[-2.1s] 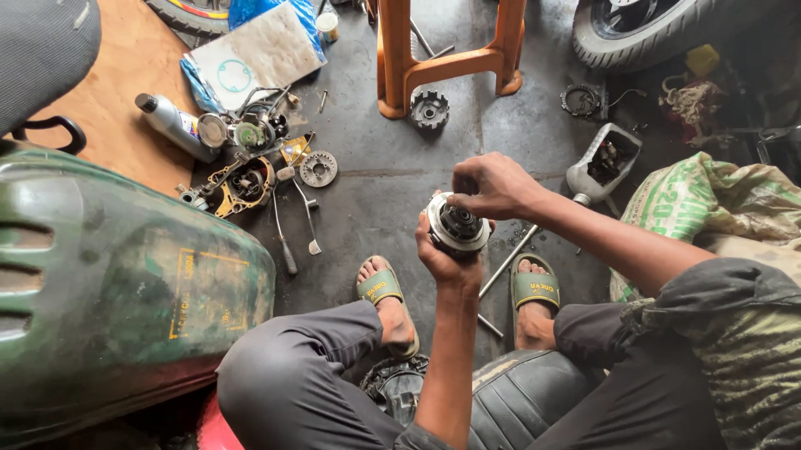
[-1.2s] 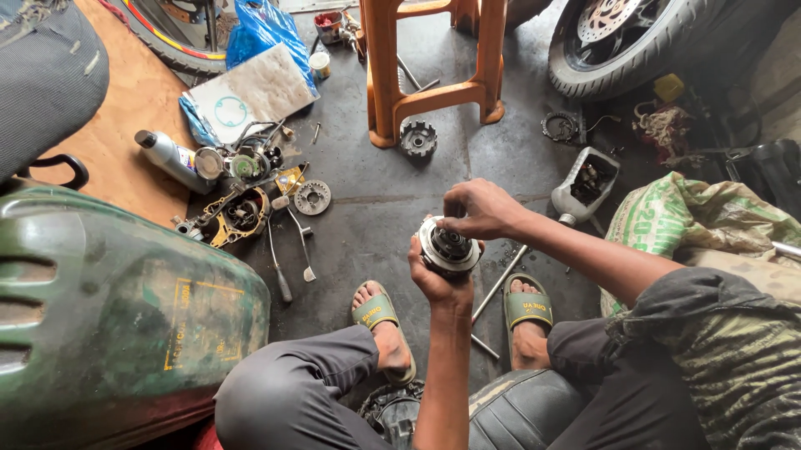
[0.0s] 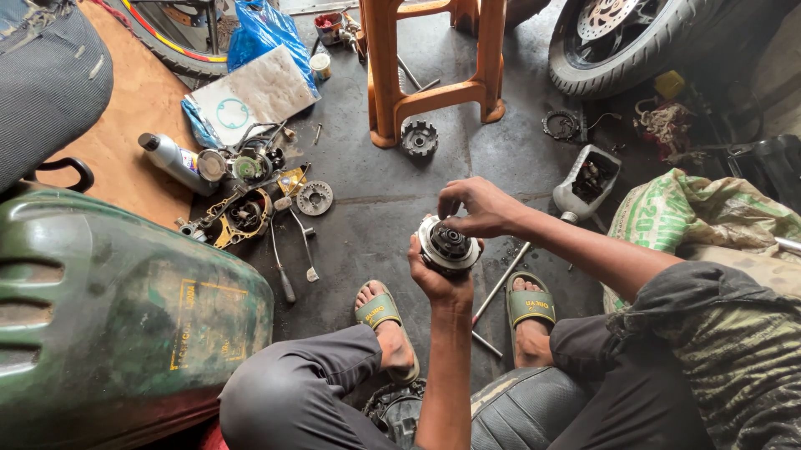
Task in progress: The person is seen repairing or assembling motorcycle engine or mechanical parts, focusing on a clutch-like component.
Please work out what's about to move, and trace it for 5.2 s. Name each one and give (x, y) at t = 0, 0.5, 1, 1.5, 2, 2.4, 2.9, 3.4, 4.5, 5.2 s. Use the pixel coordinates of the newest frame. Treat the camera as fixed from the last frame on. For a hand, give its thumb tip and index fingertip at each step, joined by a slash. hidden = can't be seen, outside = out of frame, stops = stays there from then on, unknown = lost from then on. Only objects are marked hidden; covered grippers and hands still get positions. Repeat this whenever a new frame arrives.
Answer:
right hand: (445, 225)/(447, 219) (444, 226)/(450, 219) (442, 226)/(452, 220) (441, 228)/(454, 220) (443, 227)/(454, 221) (443, 226)/(456, 220) (444, 228)/(454, 220) (446, 228)/(452, 220) (448, 252)/(441, 244) (447, 249)/(444, 247)

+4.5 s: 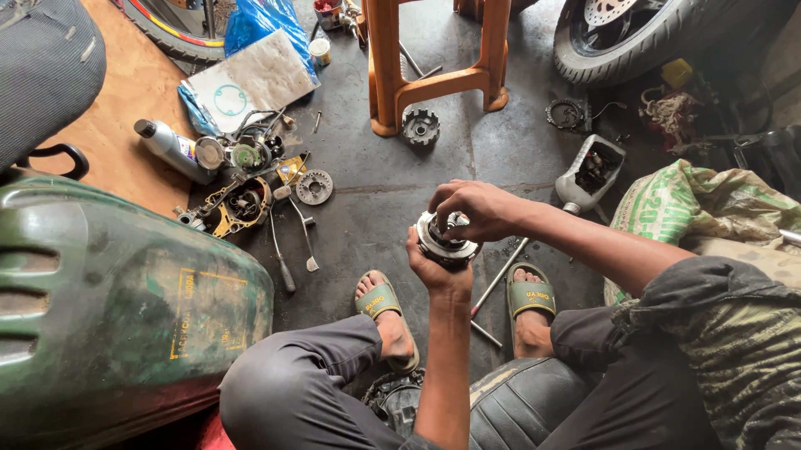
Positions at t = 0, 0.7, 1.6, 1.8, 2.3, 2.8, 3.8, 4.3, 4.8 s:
round metal clutch assembly: (448, 236) (448, 238) (454, 242) (453, 240) (451, 244) (458, 244) (462, 245) (452, 246) (454, 246)
left hand: (408, 232)/(432, 208) (411, 231)/(433, 209) (424, 222)/(442, 212) (423, 220)/(444, 211) (421, 222)/(443, 212) (428, 220)/(453, 217) (431, 220)/(454, 217) (419, 224)/(443, 211) (420, 222)/(445, 209)
right hand: (451, 241)/(444, 233) (450, 237)/(447, 236) (461, 242)/(458, 236) (463, 242)/(463, 237) (460, 243)/(460, 237) (469, 240)/(467, 234) (473, 241)/(472, 234) (454, 241)/(458, 236) (458, 242)/(460, 237)

